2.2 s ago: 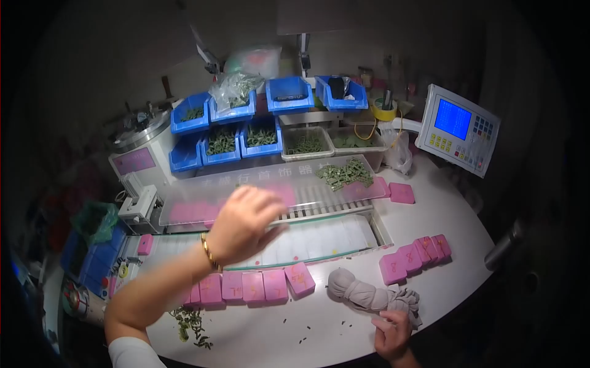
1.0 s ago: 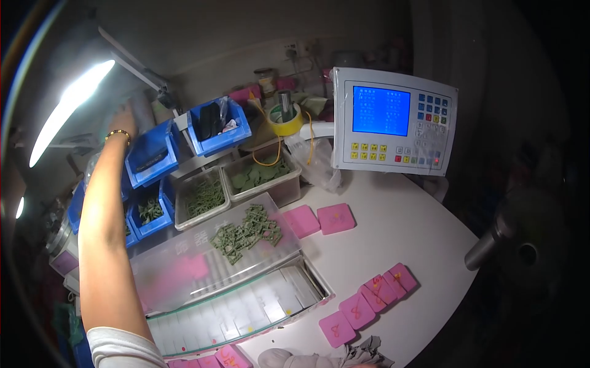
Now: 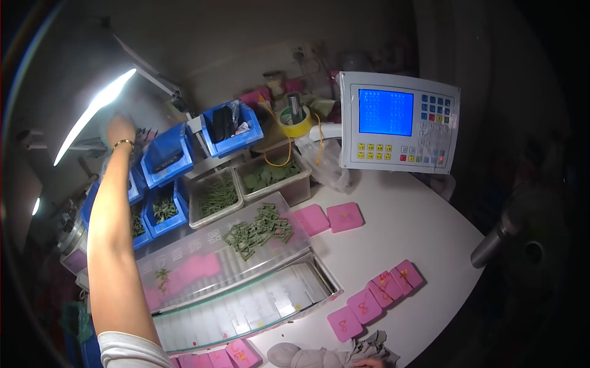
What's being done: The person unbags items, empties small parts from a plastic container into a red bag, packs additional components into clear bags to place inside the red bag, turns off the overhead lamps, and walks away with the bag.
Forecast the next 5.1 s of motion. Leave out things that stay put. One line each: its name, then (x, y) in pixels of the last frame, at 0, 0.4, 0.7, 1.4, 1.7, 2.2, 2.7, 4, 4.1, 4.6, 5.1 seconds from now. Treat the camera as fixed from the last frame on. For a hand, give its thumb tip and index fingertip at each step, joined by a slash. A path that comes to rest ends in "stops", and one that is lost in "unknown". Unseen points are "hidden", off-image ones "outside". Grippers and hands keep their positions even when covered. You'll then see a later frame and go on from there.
white plastic bag stuffed with bags: (140, 109) (135, 113) (130, 116) (94, 111) (118, 141) (133, 159) (127, 230) (191, 324) (190, 322) (197, 320) (195, 325)
left hand: (126, 113)/(121, 118) (121, 109)/(120, 116) (116, 123)/(121, 143) (73, 114)/(84, 102) (65, 116)/(79, 107) (48, 174)/(52, 193) unknown
right hand: outside outside outside outside outside outside outside outside outside outside outside/(258, 366)

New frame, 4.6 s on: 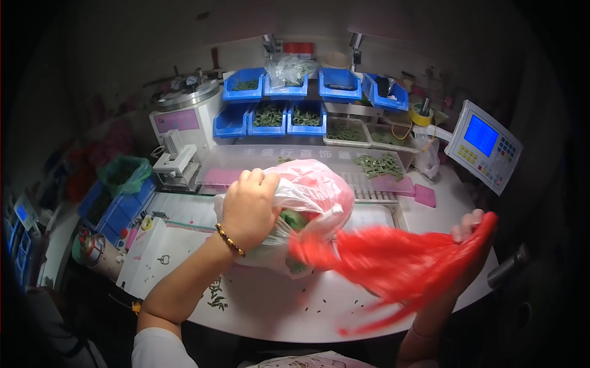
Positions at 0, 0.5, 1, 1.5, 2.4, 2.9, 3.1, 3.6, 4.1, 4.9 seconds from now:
white plastic bag stuffed with bags: (293, 212) (292, 214) (290, 210) (275, 204) (281, 287) (304, 259) (308, 264) (308, 260) (281, 253) (270, 288)
red plastic bag: (401, 265) (397, 292) (360, 280) (343, 276) (363, 299) (383, 288) (388, 282) (380, 275) (339, 322) (317, 322)
left hand: (274, 207)/(275, 181) (274, 201)/(271, 169) (259, 268)/(263, 250) (264, 258)/(271, 246) (266, 268)/(260, 266) (274, 272)/(273, 271) (273, 293)/(273, 295) (269, 299)/(259, 287) (324, 277)/(336, 248) (314, 209)/(320, 230)
right hand: (487, 229)/(480, 223) (386, 250)/(398, 223) (339, 248)/(358, 201) (303, 218)/(314, 205) (358, 215)/(351, 220) (389, 201)/(386, 217) (385, 204)/(389, 224) (385, 191)/(382, 206) (300, 264)/(300, 254) (316, 257)/(321, 253)

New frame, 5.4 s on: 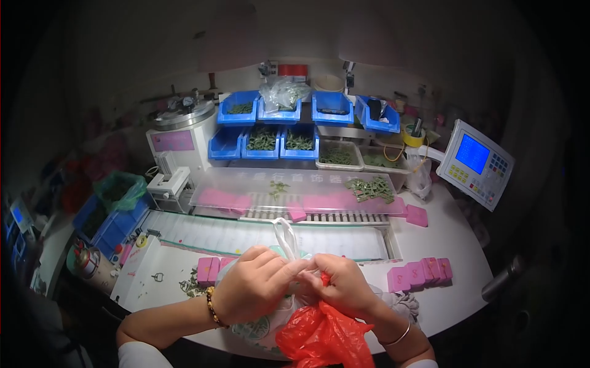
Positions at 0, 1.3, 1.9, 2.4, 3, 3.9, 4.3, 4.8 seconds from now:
white plastic bag stuffed with bags: (267, 308) (266, 301) (270, 299) (216, 220) (183, 65) (237, 79) stops
red plastic bag: (323, 339) (342, 335) (345, 327) (390, 302) (383, 311) (367, 287) (350, 274) (303, 266)
left hand: (287, 284)/(301, 267) (276, 317)/(275, 311) (254, 334)/(283, 299) (184, 232)/(180, 199) (170, 61)/(160, 60) (338, 301)/(341, 265) (317, 268)/(323, 269) (269, 222)/(277, 220)
right hand: (302, 277)/(310, 273) (312, 272)/(308, 272) (309, 267)/(304, 269) (408, 230)/(395, 235) (422, 249)/(411, 252) (426, 231)/(412, 232) (398, 241)/(399, 233) (377, 239)/(383, 223)

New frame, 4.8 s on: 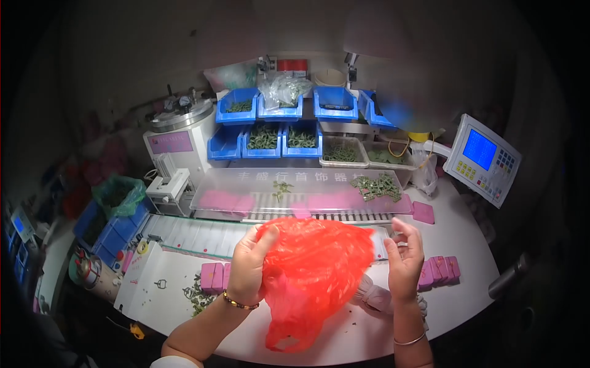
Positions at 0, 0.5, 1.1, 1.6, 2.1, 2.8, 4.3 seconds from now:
red plastic bag: (312, 274) (317, 277) (345, 278) (327, 274) (329, 254) (336, 270) (374, 269)
left hand: (274, 229)/(282, 227) (332, 250)/(327, 231) (353, 357)/(371, 344) (318, 281)/(305, 283) (310, 267)/(305, 268) (285, 275)/(286, 269) (323, 285)/(331, 248)
right hand: (387, 242)/(393, 225) (337, 278)/(340, 242) (358, 247)/(369, 227) (364, 283)/(366, 265) (356, 337)/(368, 335) (390, 300)/(391, 297) (427, 188)/(424, 196)

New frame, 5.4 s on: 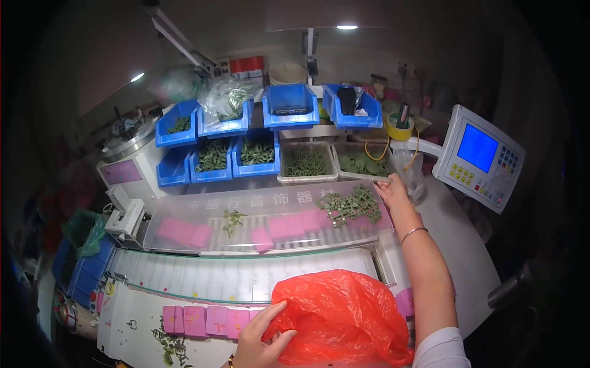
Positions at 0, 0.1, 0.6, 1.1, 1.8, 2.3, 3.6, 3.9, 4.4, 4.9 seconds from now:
red plastic bag: (339, 317) (338, 318) (338, 318) (337, 321) (336, 324) (339, 328) (317, 287) (298, 289) (303, 277) (312, 297)
translucent plastic container: (364, 164) (365, 164) (367, 158) (365, 154) (369, 157) (382, 166) outside outside (363, 334) (363, 353)
pile of green round discs: (363, 165) (364, 164) (367, 157) (363, 143) (367, 166) (379, 178) outside outside (353, 338) (360, 343)
left hand: (290, 330)/(284, 303) (289, 332)/(283, 304) (292, 334)/(285, 307) (290, 335)/(281, 306) (291, 339)/(283, 310) (295, 340)/(284, 311) (308, 273)/(318, 250) (272, 294)/(292, 270) (265, 367)/(275, 334) outside
right hand: (388, 174)/(386, 176) (388, 174)/(386, 176) (392, 166)/(391, 170) (394, 145)/(393, 148) (402, 137)/(399, 140) (417, 146)/(416, 149) (369, 325)/(365, 326) (320, 310)/(312, 305) (371, 268)/(360, 249) (373, 242)/(368, 246)

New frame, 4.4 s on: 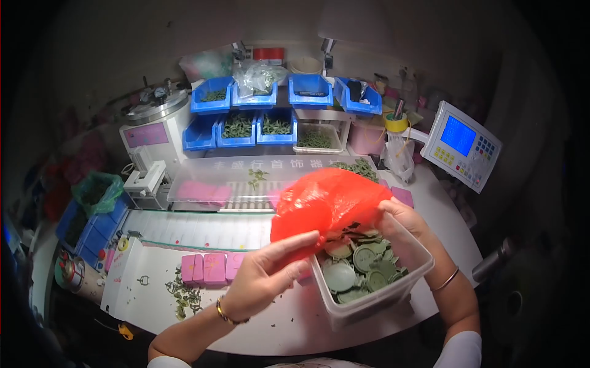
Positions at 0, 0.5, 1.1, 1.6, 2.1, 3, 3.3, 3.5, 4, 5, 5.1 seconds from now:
red plastic bag: (327, 202) (333, 220) (293, 224) (345, 276) (239, 300) (244, 294) (264, 295) (271, 296) (273, 283) (283, 282) (284, 281)
translucent plastic container: (371, 262) (377, 260) (308, 286) (263, 254) (279, 273) (286, 224) (295, 200) (311, 201) (408, 167) (397, 143) (393, 143)
pile of green round discs: (361, 269) (373, 253) (312, 278) (279, 292) (265, 297) (257, 296) (269, 289) (264, 288) (263, 289) (266, 282) (265, 281)
left hand: (305, 269)/(310, 240) (334, 303)/(331, 295) (271, 280)/(259, 275) (206, 206)/(208, 225) (215, 231)/(219, 245) (215, 220)/(222, 225) (226, 222)/(236, 225) (238, 219)/(250, 226) (236, 199)/(254, 218) (232, 217)/(243, 223) (232, 218)/(243, 221)
right hand: (373, 208)/(364, 195) (374, 190)/(370, 193) (369, 240)/(355, 249) (358, 285)/(376, 291) (356, 262)/(367, 275) (345, 261)/(342, 261) (363, 233)/(332, 237) (374, 227)/(339, 225) (455, 221)/(437, 208) (403, 125)/(400, 120) (394, 125)/(392, 118)

